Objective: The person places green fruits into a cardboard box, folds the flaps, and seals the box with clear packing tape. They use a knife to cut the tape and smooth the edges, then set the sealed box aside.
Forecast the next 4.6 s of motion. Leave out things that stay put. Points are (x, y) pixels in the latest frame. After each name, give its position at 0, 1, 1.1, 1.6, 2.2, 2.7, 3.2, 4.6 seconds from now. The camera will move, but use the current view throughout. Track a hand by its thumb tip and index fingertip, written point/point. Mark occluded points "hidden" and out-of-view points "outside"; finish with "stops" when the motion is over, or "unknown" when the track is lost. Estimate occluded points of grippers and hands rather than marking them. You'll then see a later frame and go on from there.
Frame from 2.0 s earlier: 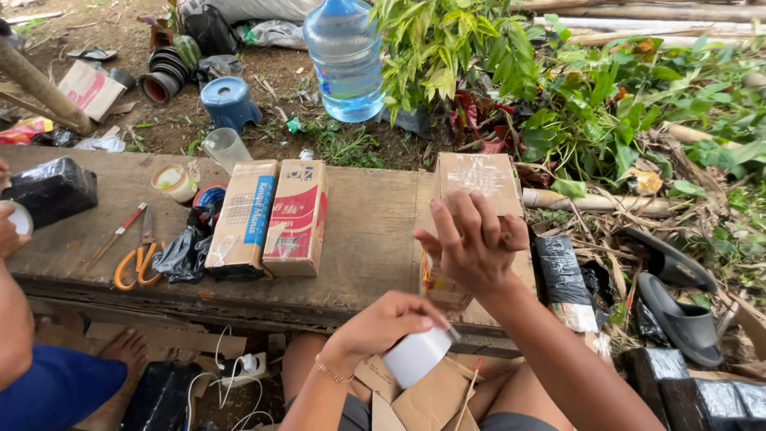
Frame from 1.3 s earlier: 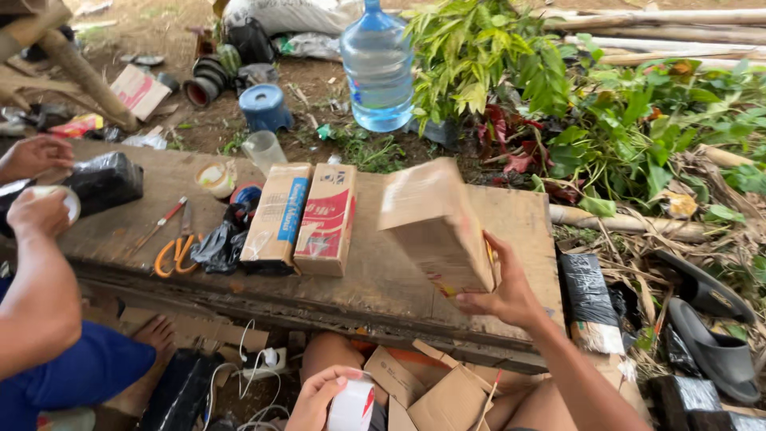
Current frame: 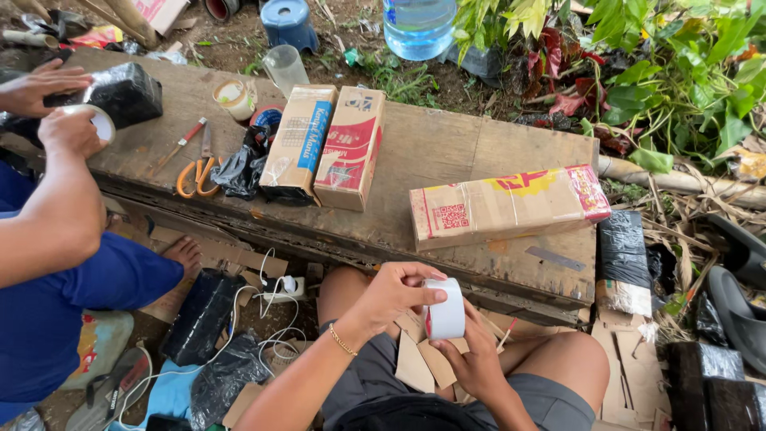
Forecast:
clear tape roll with white and red core: (444, 309) (432, 370) (436, 356) (449, 338) (447, 266) (440, 257) stops
left hand: (440, 298)/(442, 283) (425, 323)/(420, 332) (430, 312)/(425, 322) (427, 247)/(434, 247) (436, 174)/(425, 176) (428, 175)/(424, 176) (435, 173)/(423, 178) (437, 188)/(429, 194)
right hand: (434, 342)/(440, 317) (432, 414)/(445, 389) (442, 392)/(451, 372) (450, 327)/(455, 334) (435, 281)/(453, 264) (429, 274)/(442, 256) (426, 276)/(440, 259) (428, 282)/(440, 264)

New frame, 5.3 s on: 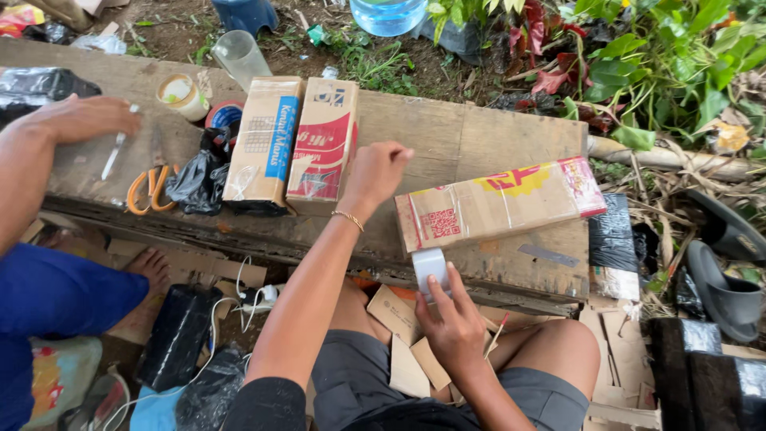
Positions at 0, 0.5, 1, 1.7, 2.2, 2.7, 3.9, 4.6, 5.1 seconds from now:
long Fruit Tea cardboard box: (500, 204) (500, 204) (496, 208) (515, 205) (501, 220) (512, 215) (451, 206) stops
clear tape roll with white and red core: (431, 273) (434, 275) (429, 278) (438, 279) (469, 275) (464, 281) (470, 274) (499, 280) (497, 284)
left hand: (408, 168)/(408, 160) (452, 183)/(431, 194) (447, 157)/(461, 183) (483, 256)/(513, 182) (480, 232)/(478, 211) (543, 250)/(527, 157) (487, 211)/(448, 142) (480, 216)/(466, 148) (479, 215)/(464, 146)
right hand: (423, 294)/(434, 277) (423, 299)/(433, 281) (421, 306)/(432, 289) (428, 311)/(439, 291) (459, 293)/(457, 270) (472, 277)/(471, 259) (467, 261)/(471, 269) (488, 266)/(501, 280) (484, 272)/(498, 286)

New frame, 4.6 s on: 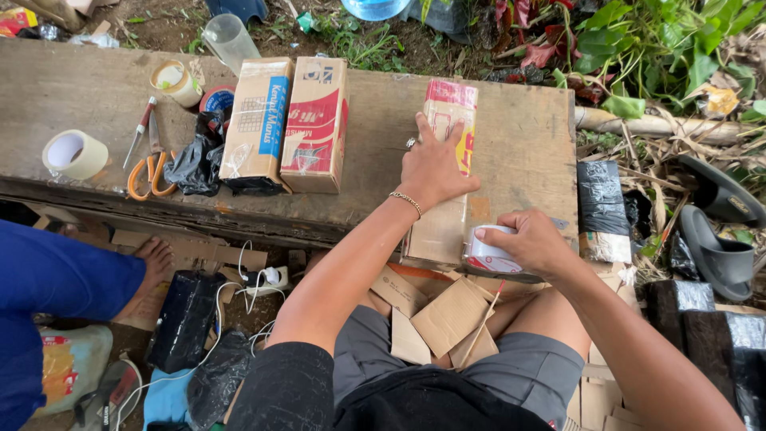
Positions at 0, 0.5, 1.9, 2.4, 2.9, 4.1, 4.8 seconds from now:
clear tape roll with white and red core: (492, 249) (490, 254) (446, 249) (454, 249) (437, 248) (488, 256) (440, 249)
left hand: (472, 187)/(457, 121) (471, 186)/(455, 119) (458, 304)/(412, 224) (470, 164)/(411, 128) (477, 194)/(451, 121) (469, 184)/(448, 117) (393, 233)/(410, 200)
right hand: (480, 235)/(494, 250) (477, 242)/(491, 256) (429, 221)/(444, 230) (450, 233)/(462, 236) (446, 241)/(455, 252) (479, 247)/(487, 249) (429, 227)/(441, 231)

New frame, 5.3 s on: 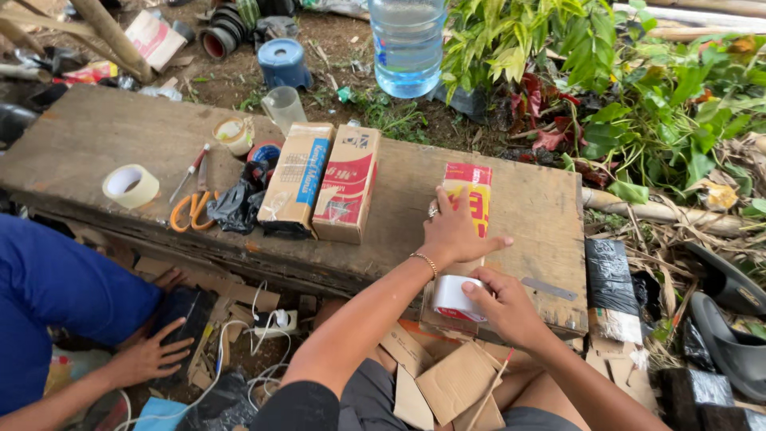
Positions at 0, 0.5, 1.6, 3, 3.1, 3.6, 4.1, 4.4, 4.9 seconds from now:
long Fruit Tea cardboard box: (461, 239) (461, 244) (475, 245) (477, 248) (473, 249) (473, 242) (469, 248) (469, 251) (476, 247)
clear tape roll with white and red core: (458, 298) (463, 304) (484, 310) (463, 304) (461, 302) (459, 297) (496, 333) (489, 334) (486, 331)
left hand: (501, 242)/(455, 186) (484, 257)/(460, 194) (478, 245)/(459, 193) (439, 233)/(415, 202) (484, 218)/(447, 176) (499, 257)/(483, 191) (497, 261)/(485, 195) (500, 252)/(480, 195) (486, 280)/(450, 236)
right hand: (467, 288)/(466, 289) (471, 293)/(476, 292) (479, 298)/(490, 297) (466, 288)/(464, 301) (464, 291)/(465, 299) (459, 285)/(459, 290) (493, 315)/(499, 323) (489, 316)/(496, 329) (484, 315)/(489, 322)

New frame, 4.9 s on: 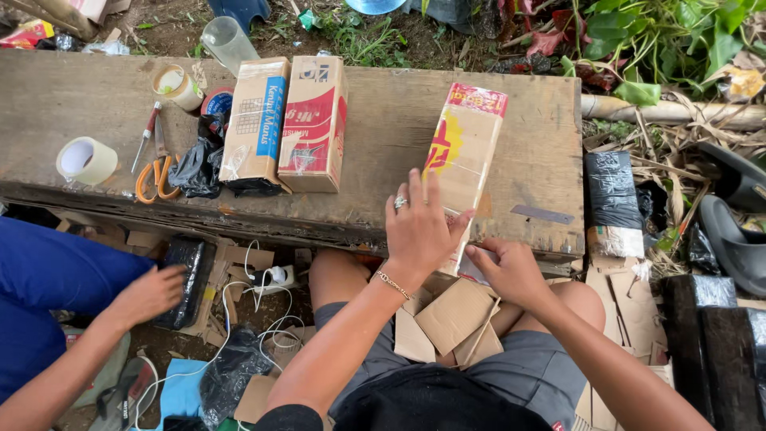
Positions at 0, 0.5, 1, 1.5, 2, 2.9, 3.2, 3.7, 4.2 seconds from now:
long Fruit Tea cardboard box: (457, 177) (455, 178) (463, 177) (455, 165) (452, 170) (440, 162) (440, 162) (463, 160) (458, 167)
clear tape roll with white and red core: (475, 265) (481, 267) (450, 245) (433, 227) (487, 255) (404, 249) (394, 258) (424, 253) (434, 265)
left hand: (470, 212)/(426, 168) (470, 223)/(421, 155) (444, 202)/(429, 162) (484, 199)/(471, 118) (484, 196)/(468, 121) (395, 256)/(375, 239) (381, 226)/(358, 207) (442, 183)/(398, 147) (437, 206)/(407, 170)
right hand: (471, 248)/(478, 255) (491, 253)/(487, 250) (441, 241)/(453, 227) (440, 229)/(443, 229) (480, 248)/(495, 257) (512, 204)/(516, 195) (452, 247)/(445, 238) (430, 239)/(434, 243) (434, 241)/(451, 244)

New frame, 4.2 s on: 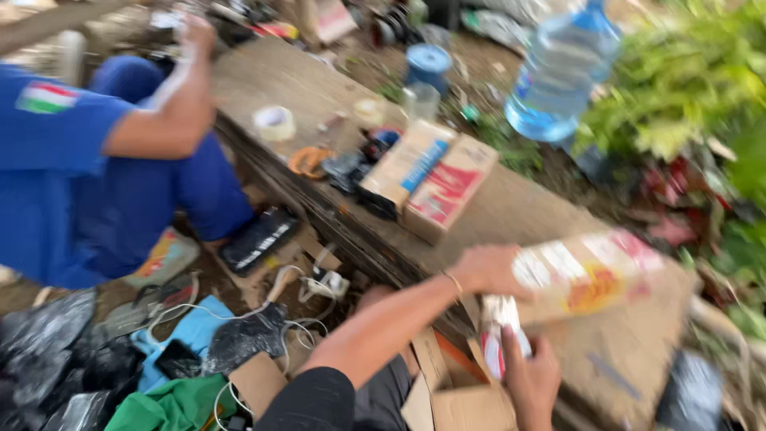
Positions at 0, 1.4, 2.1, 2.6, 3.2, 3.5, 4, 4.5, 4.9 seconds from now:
long Fruit Tea cardboard box: (563, 280) (548, 266) (552, 269) (548, 264) stops
clear tape roll with white and red core: (504, 347) (538, 339) (487, 319) (492, 322) (500, 327) (497, 325) (495, 319) (497, 326) (499, 327)
grey cutter blade: (613, 375) (613, 375) (613, 375) (613, 375) (614, 362) (608, 365) (595, 336) (504, 297) (502, 297)
left hand: (530, 301)/(514, 258) (557, 295)/(572, 226) (569, 272)/(572, 220) (536, 295)/(505, 222) (491, 325)/(470, 310) (500, 333)/(490, 301) (497, 326)/(494, 298) (497, 328)/(497, 308) (496, 322)/(498, 305)
right hand: (507, 329)/(517, 343) (530, 335)/(536, 348) (487, 322)/(489, 331) (605, 355)/(627, 347) (624, 377)/(633, 367) (622, 378)/(632, 373) (602, 349)/(608, 336) (524, 306)/(506, 292) (521, 307)/(504, 293)

